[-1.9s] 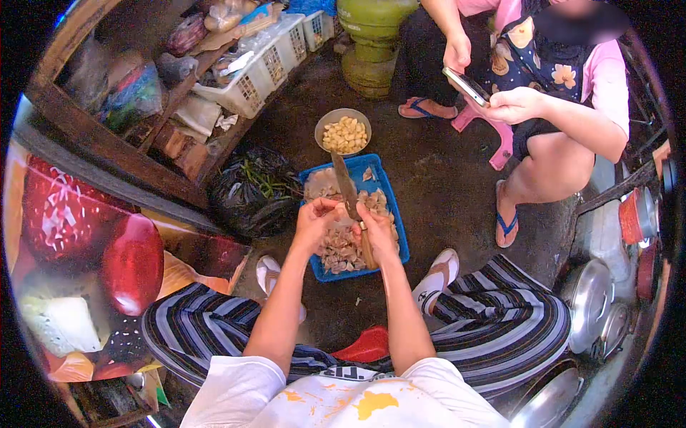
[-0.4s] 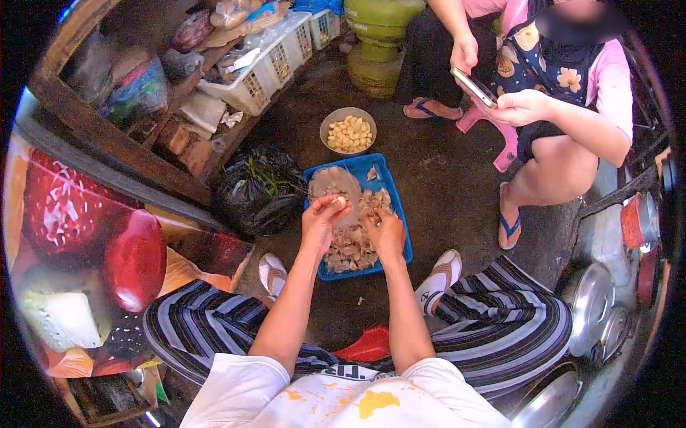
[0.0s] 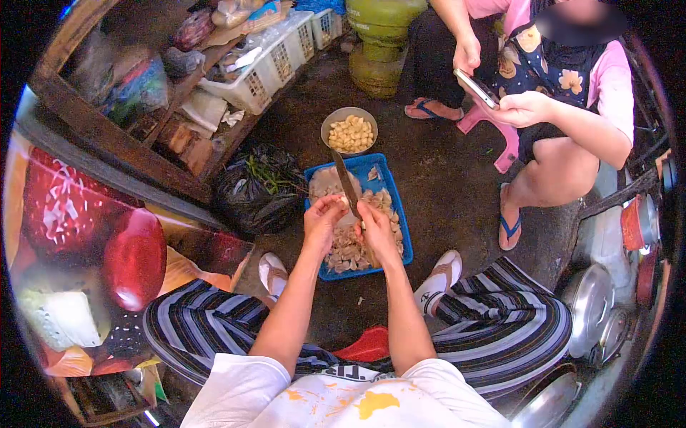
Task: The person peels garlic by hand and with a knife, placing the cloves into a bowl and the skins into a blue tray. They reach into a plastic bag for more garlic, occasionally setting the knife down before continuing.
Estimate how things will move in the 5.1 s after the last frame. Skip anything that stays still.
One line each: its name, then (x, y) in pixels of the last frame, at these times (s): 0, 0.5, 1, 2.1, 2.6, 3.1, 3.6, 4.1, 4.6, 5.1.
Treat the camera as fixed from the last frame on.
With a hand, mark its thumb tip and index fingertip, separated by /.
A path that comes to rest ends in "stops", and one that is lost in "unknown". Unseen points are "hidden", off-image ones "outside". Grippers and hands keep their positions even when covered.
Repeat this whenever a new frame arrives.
kitchen knife with wooden handle: (353, 201) (357, 202) (349, 199) (362, 203) (353, 205) (355, 202) (351, 203) (357, 203) (359, 202) (374, 201)
right hand: (362, 204)/(352, 208) (368, 202)/(364, 222) (354, 211)/(352, 201) (371, 203)/(361, 215) (359, 209)/(356, 219) (365, 207)/(356, 216) (358, 209)/(351, 212) (367, 206)/(361, 221) (368, 208)/(362, 221) (384, 201)/(374, 219)

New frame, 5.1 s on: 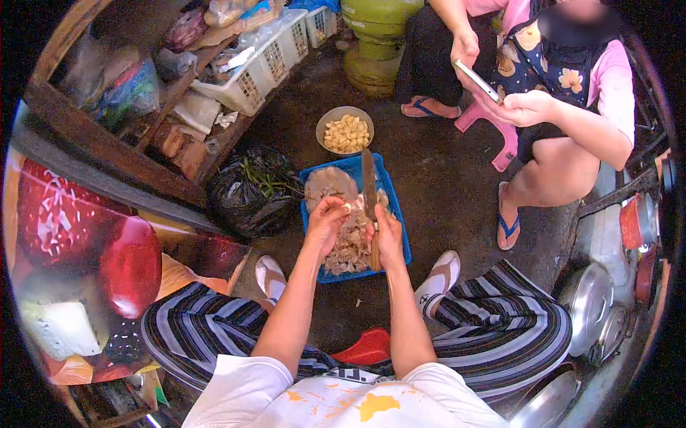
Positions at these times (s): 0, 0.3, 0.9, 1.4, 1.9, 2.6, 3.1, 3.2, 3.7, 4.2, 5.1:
kitchen knife with wooden handle: (371, 204) (388, 208) (385, 210) (382, 209) (380, 208) (367, 201) (361, 201) (357, 202) (355, 203) (340, 210) (331, 212)
garlic clove: hidden hidden hidden hidden hidden (344, 202) (341, 214) (339, 216) (326, 225) (325, 212) (325, 221)
left hand: (345, 207)/(341, 201) (333, 170)/(339, 169) (331, 207)/(333, 197) (333, 208)/(334, 204) (337, 209)/(333, 202) (343, 194)/(345, 189) (340, 216)/(337, 205) (338, 218)/(335, 208) (325, 218)/(327, 209) (322, 213)/(323, 207) (324, 218)/(322, 218)
right hand: (381, 205)/(372, 223) (394, 210)/(387, 226) (390, 212)/(385, 228) (387, 213)/(382, 230) (384, 213)/(382, 220) (357, 209)/(361, 206) (347, 220)/(349, 207) (344, 224)/(347, 209) (345, 225)/(344, 216) (349, 216)/(341, 209) (338, 220)/(335, 226)

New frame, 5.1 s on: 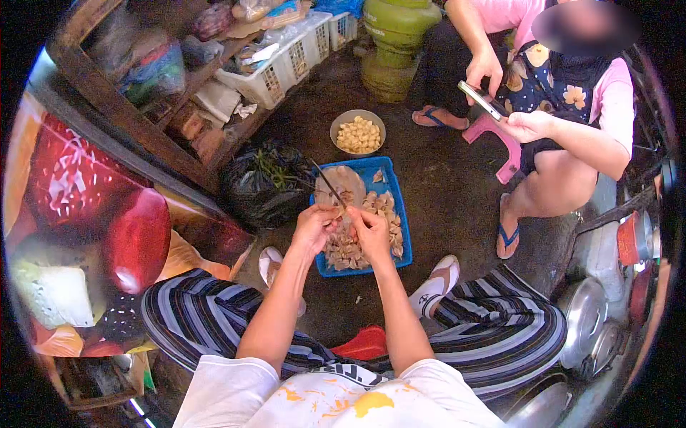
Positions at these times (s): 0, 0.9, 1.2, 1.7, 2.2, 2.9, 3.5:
kitchen knife with wooden handle: (343, 203) (355, 202) (368, 205) (383, 220) (350, 202) (379, 199) (390, 204)
garlic clove: (337, 212) (346, 205) (343, 201) (337, 199) (341, 199) (350, 197) (349, 140)
left hand: (336, 209)/(333, 209) (346, 217)/(346, 210) (348, 207)/(347, 200) (334, 201)/(335, 195) (341, 202)/(341, 195) (348, 197)/(347, 189) (347, 133)/(349, 131)
right hand: (349, 212)/(345, 218) (364, 203)/(358, 216) (379, 200)/(371, 215) (375, 218)/(382, 214) (358, 207)/(352, 220) (387, 198)/(376, 215) (390, 209)/(390, 218)

